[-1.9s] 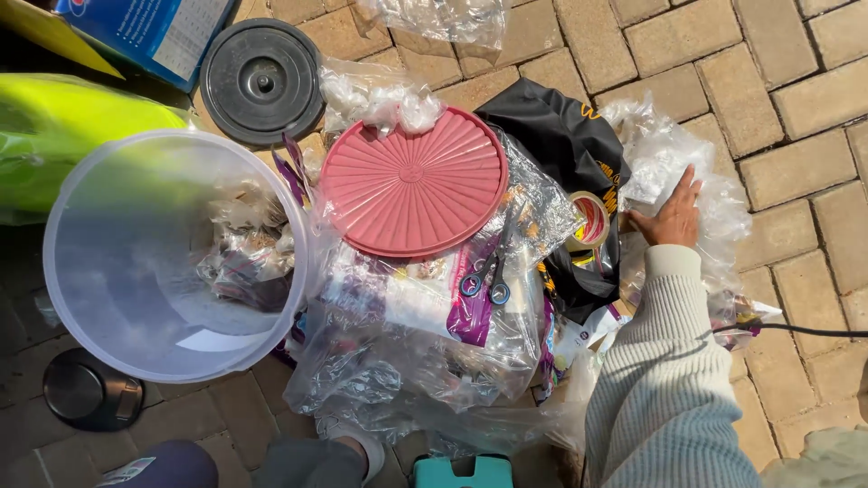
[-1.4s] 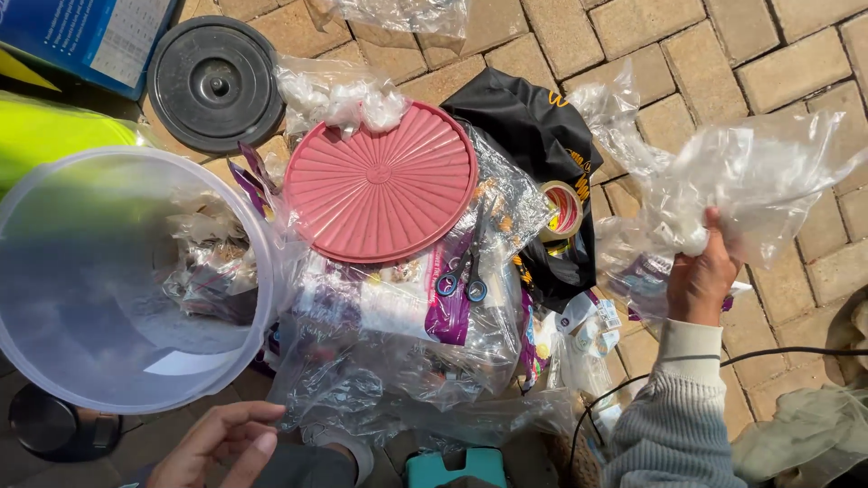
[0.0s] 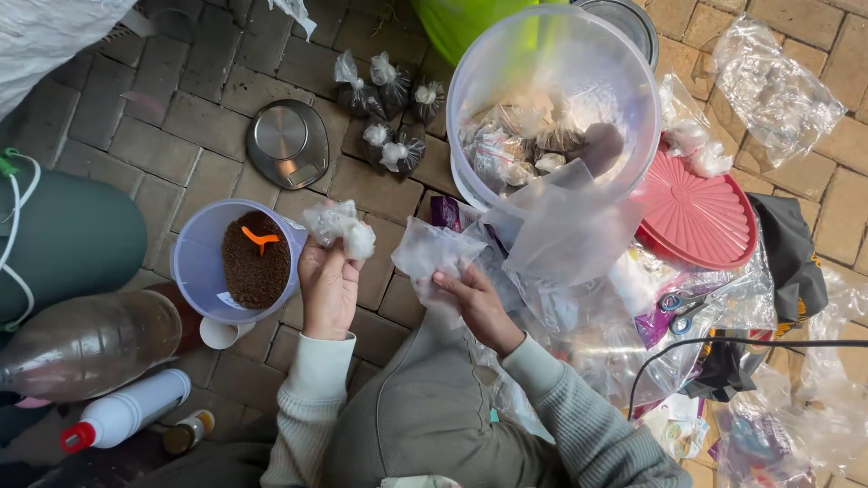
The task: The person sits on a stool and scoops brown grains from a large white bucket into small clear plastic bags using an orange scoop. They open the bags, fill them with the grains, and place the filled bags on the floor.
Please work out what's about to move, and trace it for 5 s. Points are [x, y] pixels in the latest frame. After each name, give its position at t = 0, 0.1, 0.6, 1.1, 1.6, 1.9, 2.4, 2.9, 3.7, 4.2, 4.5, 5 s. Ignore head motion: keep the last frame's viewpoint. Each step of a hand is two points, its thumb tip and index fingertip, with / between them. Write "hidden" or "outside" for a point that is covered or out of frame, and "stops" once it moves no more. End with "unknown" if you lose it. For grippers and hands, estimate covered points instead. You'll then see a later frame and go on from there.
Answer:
small clear plastic bag: [705, 156] [705, 156] [705, 156] [705, 156] [705, 156] [705, 156] [705, 156] [705, 156] [705, 156] [705, 156] [688, 100] [720, 94]
small crumpled clear plastic bag: [339, 228] [319, 241] [313, 264] [338, 280] [338, 295] [336, 287] [319, 283] [328, 281] [314, 305] [345, 278] [336, 291] [334, 277]
small transparent plastic bag: [434, 258] [400, 269] [378, 245] [354, 221] stops
large clear plastic bag: [570, 233] [562, 246] [551, 291] [560, 266] stops
left hand: [343, 238]/[333, 208] [322, 248]/[320, 230] [318, 266]/[318, 256] [354, 285]/[344, 277] [311, 279]/[320, 289] [312, 276]/[320, 283] [301, 275]/[298, 280] [341, 282]/[331, 271] [324, 314]/[324, 303] [346, 311]/[310, 301] [333, 314]/[303, 299] [331, 291]/[310, 273]
right hand: [444, 274]/[436, 262] [410, 282]/[406, 266] [547, 259]/[580, 238] [368, 280]/[379, 272] [395, 275]/[379, 275] [381, 273]/[387, 265] [349, 292]/[359, 276] [352, 281]/[354, 284] [355, 282]/[357, 298] [698, 139]/[708, 133] [703, 100]/[723, 85] [719, 89]/[720, 92]

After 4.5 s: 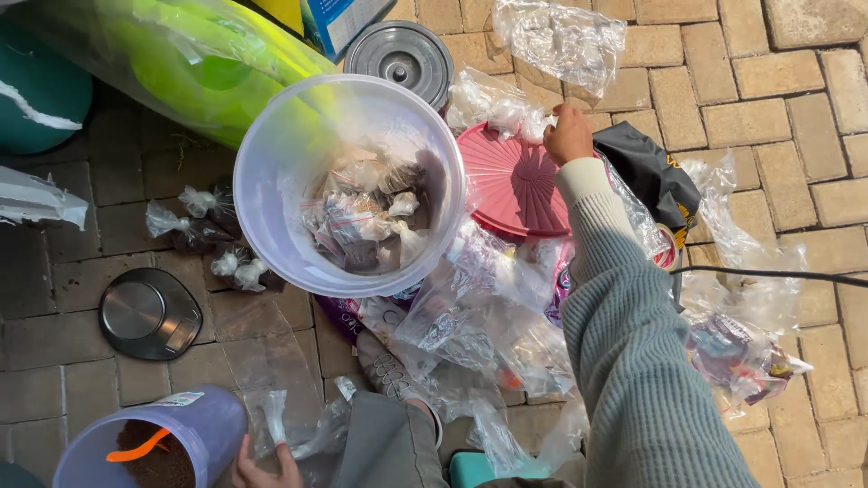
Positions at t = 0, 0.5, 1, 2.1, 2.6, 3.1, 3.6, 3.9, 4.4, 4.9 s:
small clear plastic bag: [540, 126] [557, 108] [370, 360] [290, 375] [301, 379] [287, 359] outside hidden outside outside
small crumpled clear plastic bag: [275, 418] [254, 410] hidden hidden hidden hidden hidden hidden hidden hidden
left hand: [283, 442]/[246, 438] [261, 423]/[233, 413] [370, 368]/[355, 345] [275, 418]/[283, 426] [309, 398]/[303, 410] [270, 395]/[292, 370] outside outside outside outside
right hand: [548, 124]/[558, 108] [549, 114]/[554, 115] [375, 366]/[370, 345] [570, 234]/[595, 227] [690, 267]/[704, 278] [758, 304]/[788, 308] outside outside outside outside

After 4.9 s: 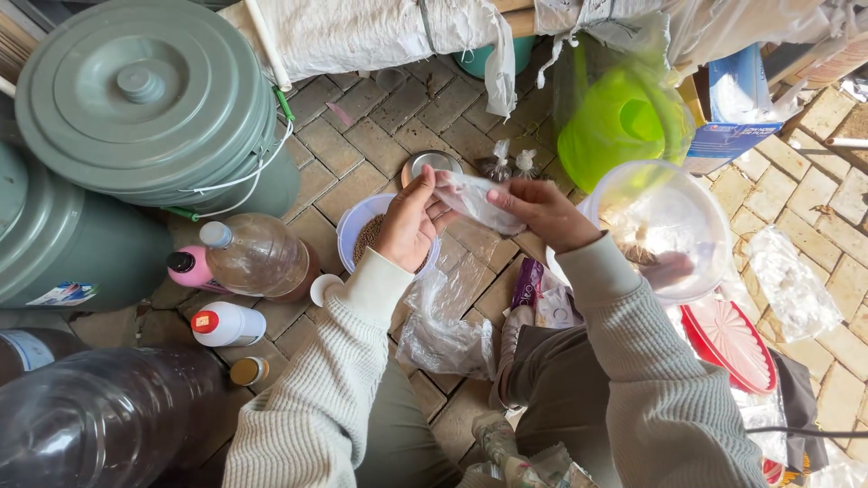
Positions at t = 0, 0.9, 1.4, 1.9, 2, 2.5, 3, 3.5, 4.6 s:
small lavender bucket of brown grains: [382, 236] [382, 236] [382, 236] [382, 236] [382, 236] [407, 173] [369, 154] stops
small clear plastic bag: [477, 201] [475, 199] [433, 202] [376, 273] [385, 268] [379, 239] [374, 251] [371, 205] [371, 205]
small crumpled clear plastic bag: hidden hidden hidden hidden hidden hidden [447, 262] [452, 221] [452, 226]
left hand: [426, 176]/[441, 179] [442, 189]/[448, 186] [421, 202]/[416, 193] [365, 292]/[380, 281] [374, 303]/[385, 286] [389, 282]/[393, 263] [417, 278]/[409, 276] [453, 227]/[450, 227] [409, 218]/[421, 224]
right hand: [505, 187]/[496, 193] [503, 187]/[492, 189] [501, 184]/[497, 159] [506, 180]/[510, 168] [499, 200]/[503, 198] [454, 212]/[451, 214] [440, 248]/[451, 223] [454, 236]/[452, 223] [497, 208]/[497, 198]

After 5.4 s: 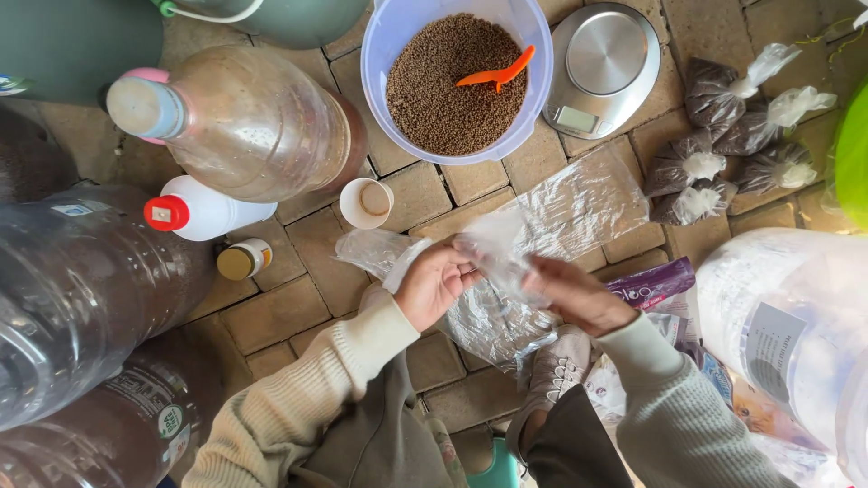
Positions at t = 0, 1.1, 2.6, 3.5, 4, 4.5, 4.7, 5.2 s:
small crumpled clear plastic bag: [495, 258] [426, 191] stops
small transparent plastic bag: [570, 210] [569, 195] [527, 253] [531, 194] stops
small crinkled clear plastic bag: [498, 320] [498, 320] [498, 320] [484, 317] [506, 227] [497, 245] [506, 253] [507, 257]
left hand: [468, 255]/[478, 256] [460, 242]/[446, 202] [497, 241]/[494, 260] [459, 283]/[455, 255] [479, 278]/[481, 279] [463, 234]/[464, 246] [476, 250]/[481, 264] [478, 251]/[487, 263]
right hand: [532, 265]/[516, 262] [516, 251]/[521, 246] [554, 224]/[526, 235] [478, 276]/[483, 285] [556, 245]/[546, 250] [539, 245]/[514, 233] [551, 243]/[526, 235] [547, 251]/[523, 255]

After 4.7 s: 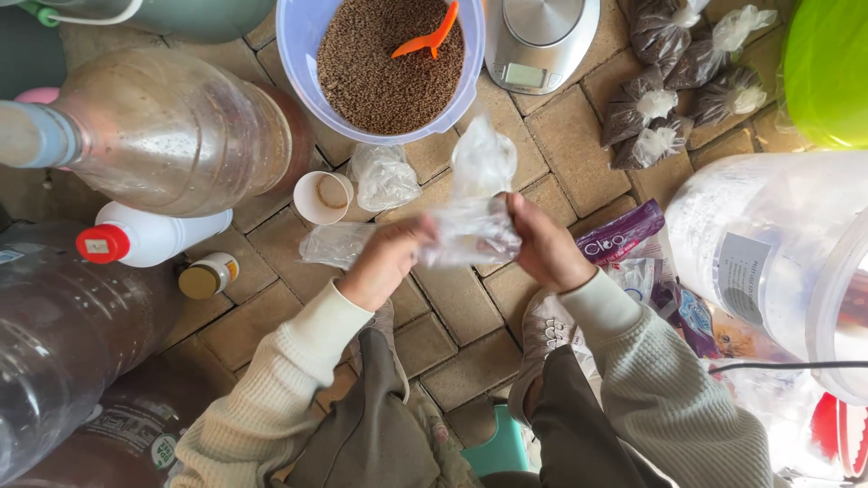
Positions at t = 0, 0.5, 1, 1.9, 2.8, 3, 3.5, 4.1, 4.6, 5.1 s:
small clear plastic bag: [338, 245] [338, 245] [338, 245] [338, 245] [338, 245] [338, 245] [338, 245] [338, 245] [359, 226] [381, 229]
small crumpled clear plastic bag: [384, 178] [384, 178] [384, 178] [384, 178] [384, 178] [384, 178] [417, 165] [370, 187] [290, 135] [290, 135]
small crinkled clear plastic bag: [469, 232] [468, 238] [365, 184] [232, 228] [431, 277] [412, 252] stops
left hand: [432, 235]/[441, 248] [435, 235]/[448, 246] [367, 213]/[337, 188] [207, 203]/[191, 142] [422, 267]/[427, 244] [420, 233]/[412, 221] [407, 177]/[402, 146] [387, 194]/[392, 189] [394, 258]/[387, 236] [381, 247]/[356, 232]
right hand: [507, 215]/[483, 211] [508, 223]/[486, 231] [478, 107]/[476, 55] [346, 161]/[332, 92] [460, 122]/[450, 109] [454, 149]/[445, 123] [422, 185]/[445, 153] [448, 209]/[433, 173] [434, 188]/[455, 151] [390, 237]/[401, 217]

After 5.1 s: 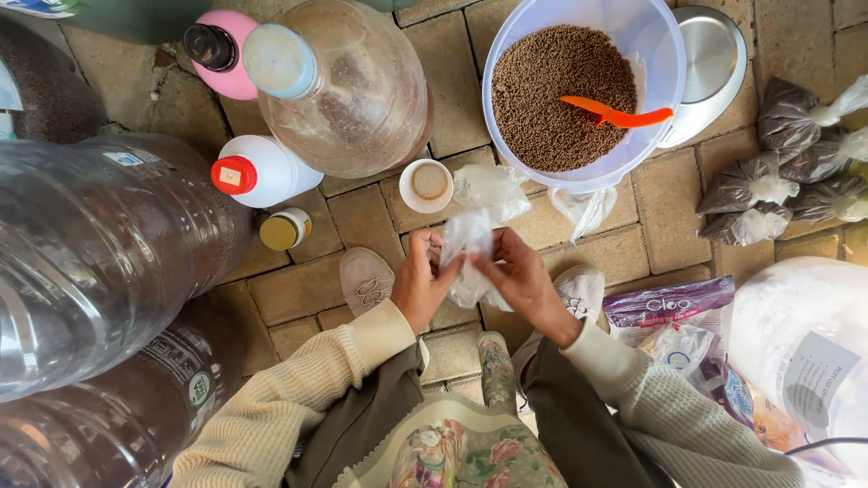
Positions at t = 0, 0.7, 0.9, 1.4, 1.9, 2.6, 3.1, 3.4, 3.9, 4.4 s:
orange plastic scoop: [614, 115] [614, 115] [605, 115] [572, 62] [593, 115] [591, 99] [600, 103] [646, 90] [620, 108] [657, 44]
small clear plastic bag: [467, 248] [494, 238] [489, 230] [484, 225] [489, 217] [488, 216] [513, 120] [540, 96] [533, 106] [563, 81]
left hand: [459, 264]/[439, 244] [471, 248]/[473, 211] [462, 237]/[476, 193] [458, 230]/[483, 187] [462, 228]/[476, 165] [459, 226]/[470, 179] [479, 140]/[500, 67] [524, 117]/[534, 43] [584, 143]/[590, 58] [556, 98]/outside
right hand: [476, 259]/[485, 240] [509, 219]/[530, 183] [577, 118]/[602, 86] [611, 68]/[589, 48] [626, 104]/[661, 141] [611, 115]/[614, 127] [653, 118]/[641, 119] [744, 101]/[700, 104] [661, 120]/[644, 123] [713, 75]/[710, 67]

